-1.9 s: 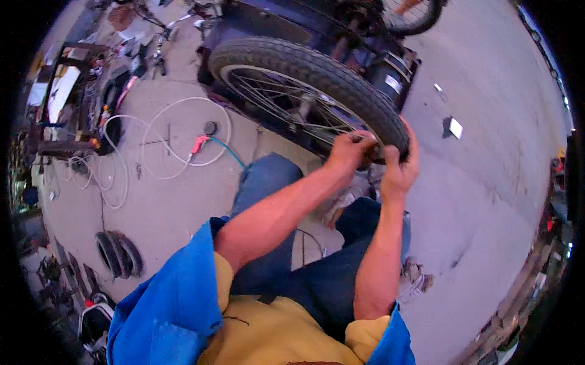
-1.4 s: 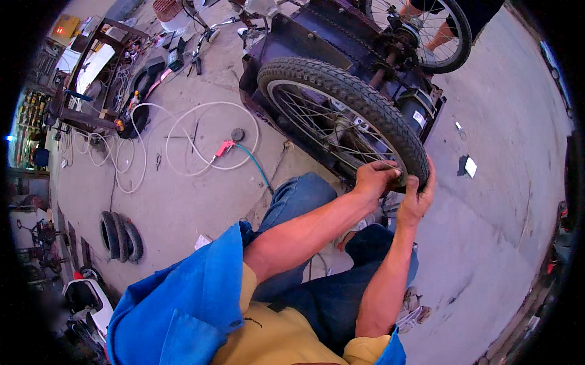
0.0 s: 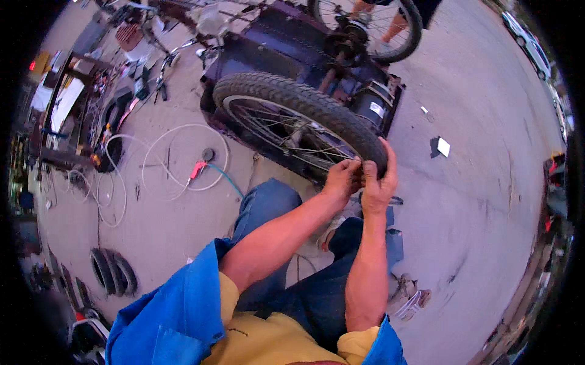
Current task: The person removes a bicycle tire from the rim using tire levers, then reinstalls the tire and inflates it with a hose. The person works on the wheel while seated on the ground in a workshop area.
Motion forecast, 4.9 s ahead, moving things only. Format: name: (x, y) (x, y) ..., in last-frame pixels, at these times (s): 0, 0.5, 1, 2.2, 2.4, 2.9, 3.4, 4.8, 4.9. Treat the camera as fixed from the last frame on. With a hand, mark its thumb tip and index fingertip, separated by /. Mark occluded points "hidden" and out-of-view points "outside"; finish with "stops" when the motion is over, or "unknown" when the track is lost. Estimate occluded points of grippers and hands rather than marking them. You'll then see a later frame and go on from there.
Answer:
spoked tricycle rear wheel with black tire: (300, 128) (298, 129) (301, 130) (301, 129) (304, 126) (301, 127) (301, 127) (282, 120) (282, 120)
left hand: (356, 163)/(363, 162) (356, 161)/(360, 169) (357, 161)/(361, 167) (354, 165)/(358, 157) (347, 180)/(351, 166) (276, 168)/(280, 159) (253, 212)/(258, 203) (220, 190)/(228, 187) (216, 195)/(224, 191)
right hand: (366, 161)/(379, 142) (368, 164)/(380, 144) (368, 161)/(381, 142) (367, 163)/(386, 142) (374, 170)/(390, 153) (364, 175)/(395, 155) (370, 147)/(384, 129) (126, 105)/(119, 83) (139, 101)/(137, 80)

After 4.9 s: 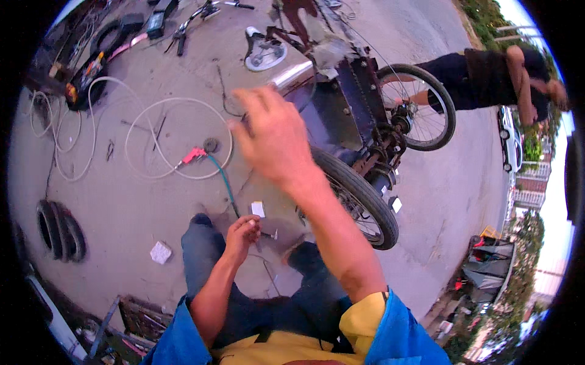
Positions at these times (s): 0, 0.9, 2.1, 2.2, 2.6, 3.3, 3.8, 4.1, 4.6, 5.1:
dark tricycle pedal on crank: hidden hidden outside outside (244, 43) (209, 27) outside (228, 52) outside outside
left hand: (251, 223)/(256, 220) (118, 239)/(119, 233) outside outside (248, 47)/(248, 50) (214, 35)/(213, 32) outside (227, 53)/(236, 49) outside (187, 5)/(195, 0)
right hand: (236, 127)/(243, 94) (297, 266)/(305, 260) (194, 294)/(202, 297) (179, 289)/(187, 293) (121, 289)/(128, 296) (144, 291)/(152, 296) (143, 241)/(150, 248) (147, 264)/(154, 272) (140, 244)/(147, 252) (140, 259)/(147, 268)

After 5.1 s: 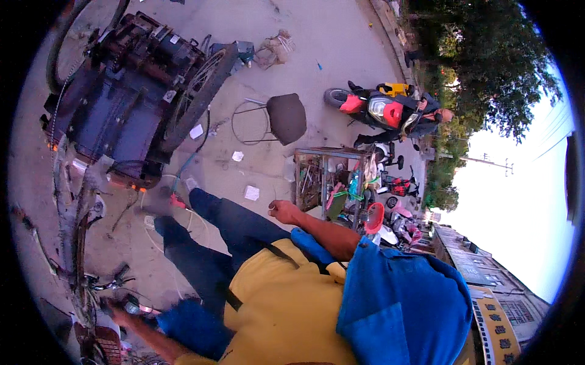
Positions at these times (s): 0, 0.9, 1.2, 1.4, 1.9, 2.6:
dark tricycle pedal on crank: (110, 307) (124, 337) (112, 269) (109, 248) (117, 334) (125, 334)
left hand: (111, 301)/(103, 300) (115, 329)/(119, 330) (106, 271)/(106, 265) (108, 244)/(105, 244) (117, 327)/(107, 328) (116, 327)/(117, 326)

